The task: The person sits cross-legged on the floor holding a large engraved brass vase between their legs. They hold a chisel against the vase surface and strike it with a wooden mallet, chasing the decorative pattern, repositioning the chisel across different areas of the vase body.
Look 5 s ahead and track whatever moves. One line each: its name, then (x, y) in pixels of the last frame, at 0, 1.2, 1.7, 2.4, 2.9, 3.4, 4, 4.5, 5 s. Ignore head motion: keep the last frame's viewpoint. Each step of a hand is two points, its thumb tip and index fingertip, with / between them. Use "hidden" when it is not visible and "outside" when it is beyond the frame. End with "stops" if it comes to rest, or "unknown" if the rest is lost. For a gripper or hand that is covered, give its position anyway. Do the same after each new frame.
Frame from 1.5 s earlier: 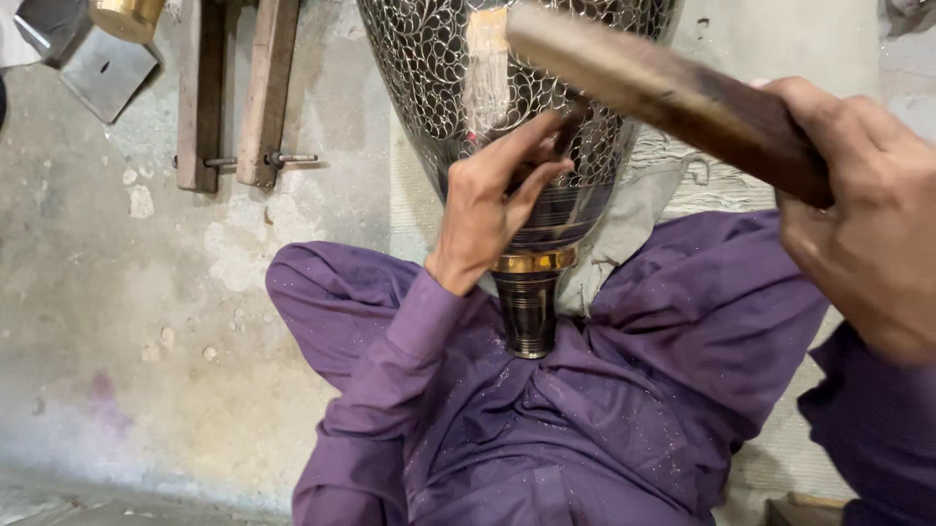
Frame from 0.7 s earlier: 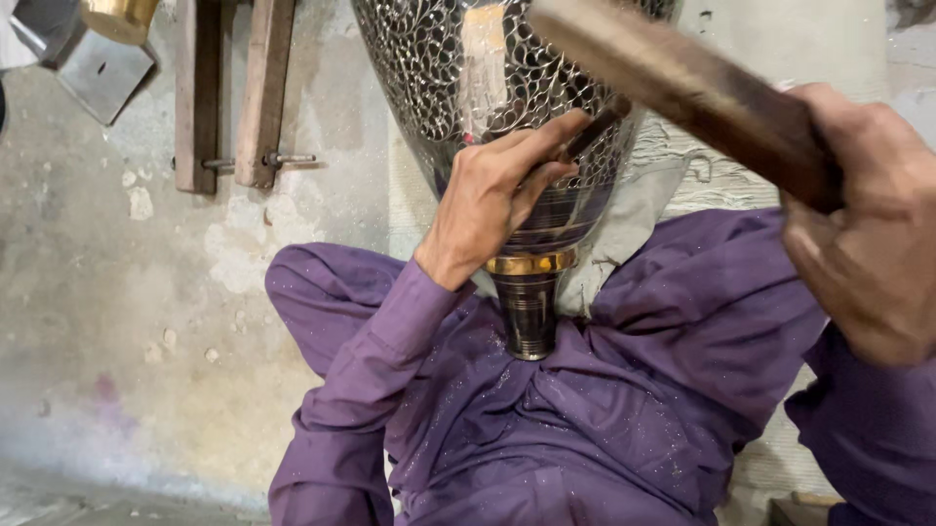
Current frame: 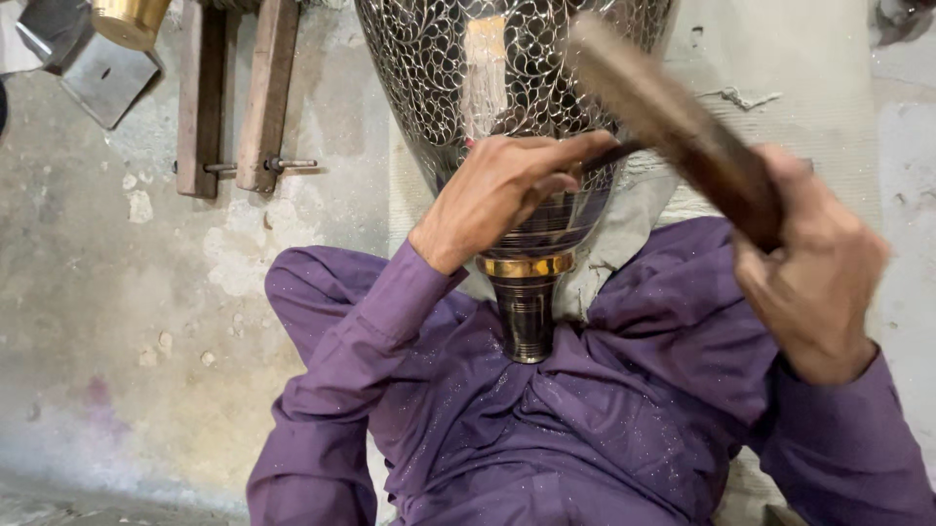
wooden mallet stick: (684, 131) (805, 99) (612, 114) (631, 89) (727, 90) (814, 100) (732, 179) (750, 171) (692, 136)
dark metal chisel: (607, 158) (560, 154) (530, 167) (538, 163) (562, 150) (586, 153) (631, 182) (578, 137) (593, 155)
left hand: (569, 175)/(611, 128) (550, 180)/(552, 128) (538, 186)/(525, 146) (550, 182)/(531, 142) (557, 178)/(555, 127) (570, 183)/(585, 130) (583, 184)/(645, 154) (563, 177)/(576, 114) (575, 181)/(595, 122)
right hand: (755, 213)/(777, 160) (774, 175)/(799, 105) (749, 176)/(704, 94) (762, 173)/(765, 81) (769, 177)/(780, 71) (768, 180)/(781, 127) (717, 257)/(755, 226) (697, 294)/(769, 229) (748, 237)/(802, 180)

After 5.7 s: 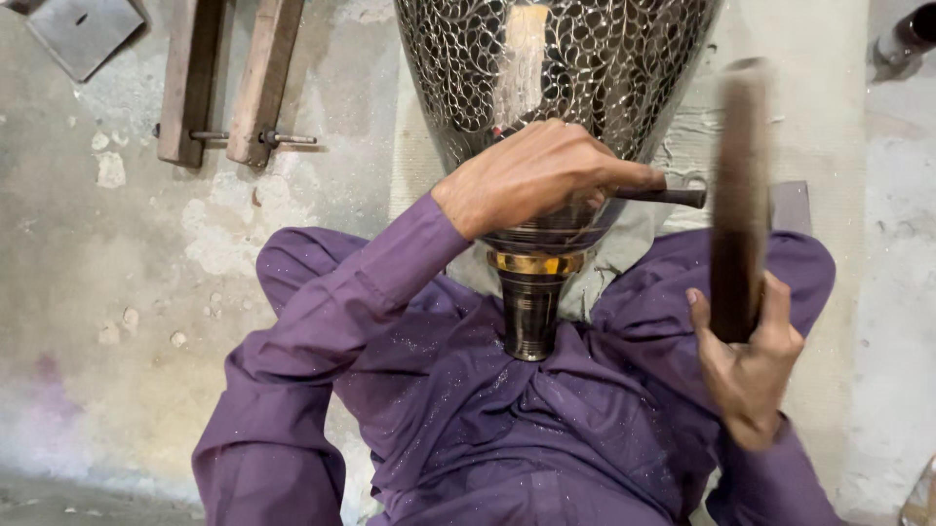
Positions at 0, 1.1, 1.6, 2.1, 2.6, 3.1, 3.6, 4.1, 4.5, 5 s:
wooden mallet stick: (740, 202) (789, 166) (778, 106) (706, 98) (736, 143) (767, 214) (720, 215) (854, 274) (862, 148) (776, 82)
dark metal chisel: (643, 194) (655, 173) (633, 144) (596, 145) (634, 160) (650, 206) (659, 184) (658, 189) (652, 167) (595, 143)
left hand: (602, 190)/(665, 168) (608, 170)/(673, 140) (598, 172)/(626, 119) (587, 178)/(590, 119) (600, 180)/(641, 138) (615, 189)/(674, 183) (621, 170)/(683, 155) (618, 174)/(680, 163) (604, 173)/(661, 142) (584, 175)/(586, 117)
right hand: (693, 294)/(741, 279) (743, 280)/(785, 263) (796, 220)/(847, 175) (811, 211)/(837, 137) (777, 248)/(831, 216) (707, 298)/(744, 289) (678, 300)/(719, 280) (722, 284)/(764, 279) (761, 253)/(800, 244) (816, 204)/(850, 176)

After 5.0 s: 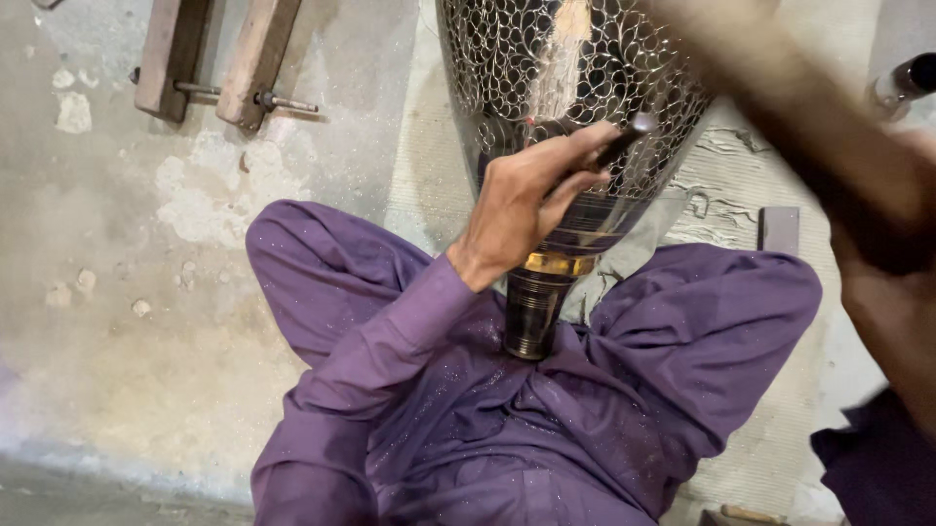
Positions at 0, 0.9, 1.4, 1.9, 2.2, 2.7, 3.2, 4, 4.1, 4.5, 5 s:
wooden mallet stick: (790, 110) (859, 273) (769, 239) (819, 301) (777, 238) (793, 180) (797, 135) (772, 131) (871, 112) (737, 203) (840, 342)
dark metal chisel: (616, 148) (664, 193) (679, 195) (677, 214) (673, 212) (672, 190) (656, 164) (621, 139) (643, 136) (680, 206) (669, 219)
left hand: (598, 179)/(612, 120) (617, 195)/(681, 172) (637, 184)/(697, 180) (637, 187)/(703, 186) (630, 189)/(700, 188) (623, 181)/(690, 162) (606, 175)/(658, 135) (602, 171)/(615, 118) (615, 165)/(644, 119) (641, 180)/(697, 185) (631, 191)/(690, 199)
right hand: (811, 232)/(847, 208) (754, 281)/(821, 261) (689, 307)/(734, 301) (691, 305)/(733, 300) (703, 308)/(742, 311) (747, 279)/(798, 267) (801, 256)/(835, 231) (829, 232)/(872, 191) (820, 266)/(870, 227) (707, 290)/(761, 263) (733, 309)/(785, 303)

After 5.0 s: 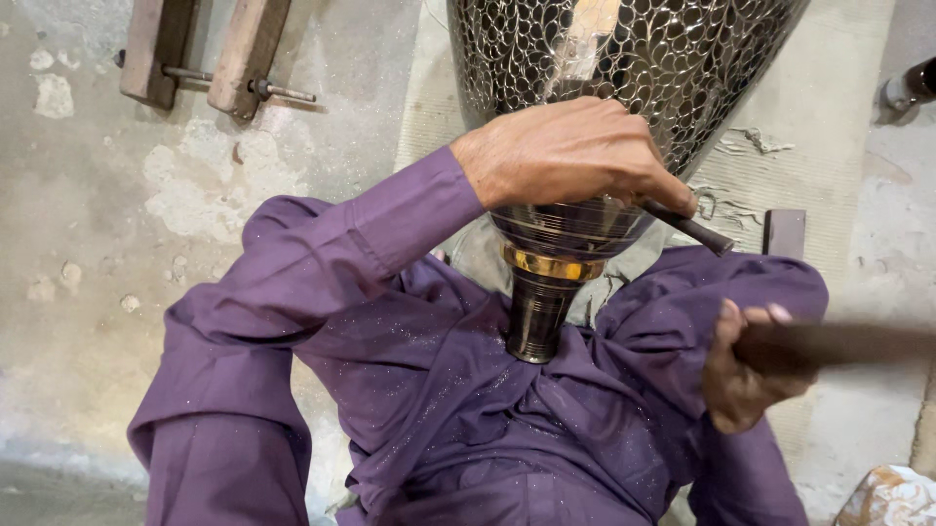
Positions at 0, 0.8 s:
wooden mallet stick: (841, 346) (868, 272)
dark metal chisel: (679, 222) (678, 176)
left hand: (641, 192)/(700, 202) (629, 172)/(687, 148)
right hand: (735, 310)/(787, 305) (751, 276)/(798, 262)

